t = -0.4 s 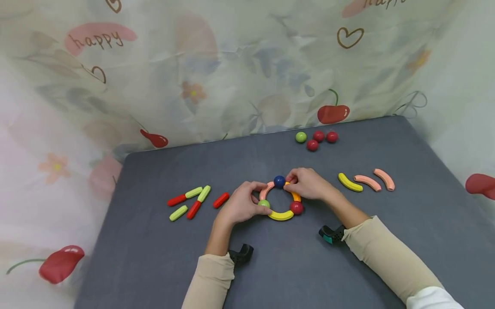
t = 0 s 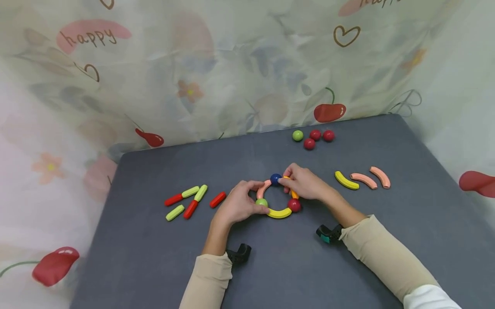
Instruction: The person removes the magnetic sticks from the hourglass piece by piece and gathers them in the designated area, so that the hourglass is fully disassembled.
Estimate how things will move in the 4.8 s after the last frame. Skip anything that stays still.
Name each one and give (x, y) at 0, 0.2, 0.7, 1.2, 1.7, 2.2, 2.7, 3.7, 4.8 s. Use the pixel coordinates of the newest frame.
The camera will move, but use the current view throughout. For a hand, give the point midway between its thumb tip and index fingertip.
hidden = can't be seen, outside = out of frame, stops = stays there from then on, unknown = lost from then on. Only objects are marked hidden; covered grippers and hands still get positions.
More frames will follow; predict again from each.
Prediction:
orange curved magnetic stick: (292, 189) (291, 184) (297, 177) (337, 188) (344, 190) stops
red magnetic ball: (295, 205) (295, 205) (295, 205) (295, 205) (295, 205) (291, 204) (293, 151) (286, 145) (286, 145)
blue magnetic ball: (276, 179) (276, 179) (276, 179) (276, 179) (276, 179) (276, 179) (276, 179) (281, 182) (300, 146)
right hand: (282, 181) (284, 184) (291, 177) (329, 189) (298, 197) (285, 208) (288, 155) (276, 183) (297, 145)

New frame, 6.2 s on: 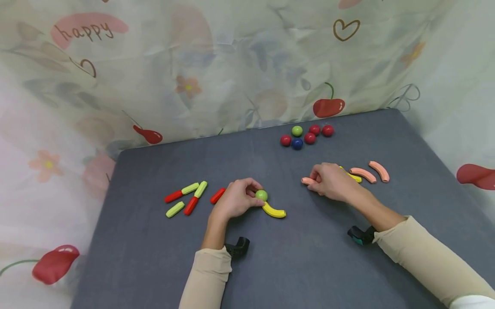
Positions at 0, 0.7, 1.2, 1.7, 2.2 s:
pink curved magnetic stick: (311, 181) (332, 187) stops
yellow curved magnetic stick: (274, 212) (274, 208) (282, 211) (335, 202) (340, 203)
green magnetic ball: (261, 196) (261, 194) (257, 193) (263, 173) (272, 142)
left hand: (264, 196) (264, 193) (261, 191) (266, 170) (273, 140)
right hand: (307, 183) (282, 202) (283, 213) (330, 205) (335, 205)

